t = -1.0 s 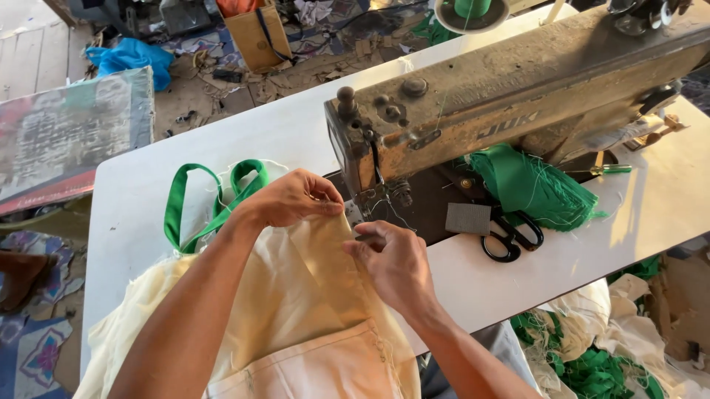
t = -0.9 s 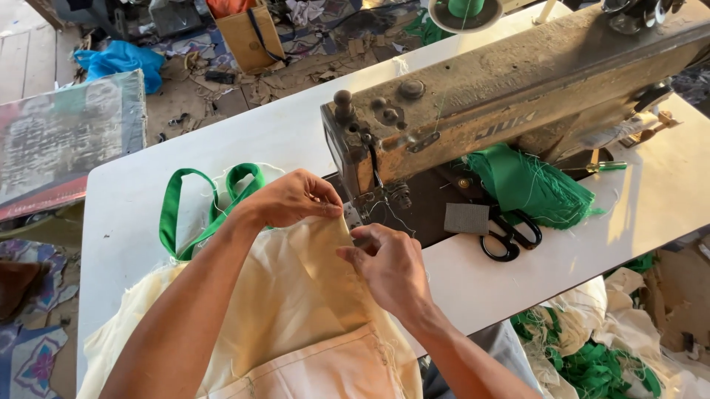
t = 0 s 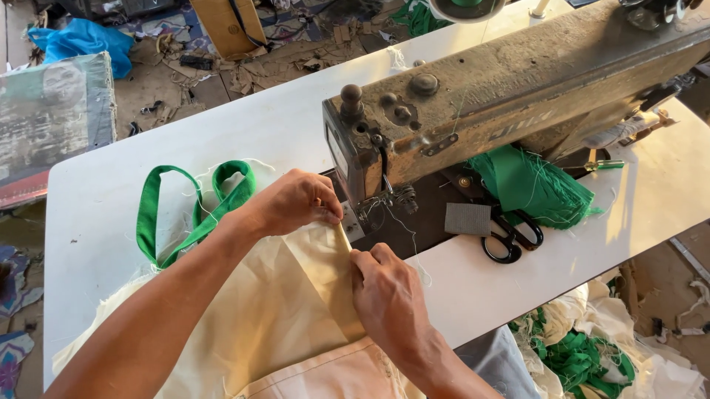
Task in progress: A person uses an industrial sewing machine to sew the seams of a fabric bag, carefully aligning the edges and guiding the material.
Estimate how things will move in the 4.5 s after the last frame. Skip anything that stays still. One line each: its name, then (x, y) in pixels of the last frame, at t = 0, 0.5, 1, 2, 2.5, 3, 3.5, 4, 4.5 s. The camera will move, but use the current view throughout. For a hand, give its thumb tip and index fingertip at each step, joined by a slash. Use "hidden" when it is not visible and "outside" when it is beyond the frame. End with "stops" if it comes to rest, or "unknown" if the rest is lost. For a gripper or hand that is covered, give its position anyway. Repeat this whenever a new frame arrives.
cream fabric bag with green handles: (264, 313) (259, 318) (259, 324) (231, 346) (229, 354) (237, 349) (248, 337) (254, 335) (246, 331)
left hand: (340, 222)/(340, 224) (329, 205)/(325, 219) (332, 214)/(317, 223) (355, 273)/(376, 239) (373, 287)/(382, 240) (369, 303)/(370, 252) (367, 278)/(362, 229) (368, 278)/(355, 227) (375, 278)/(372, 232)
right hand: (357, 265)/(355, 266) (363, 272)/(352, 245) (354, 265)/(352, 263) (368, 316)/(373, 276) (374, 329)/(389, 301) (380, 320)/(382, 282) (373, 299)/(379, 265) (374, 288)/(380, 266) (387, 301)/(391, 284)

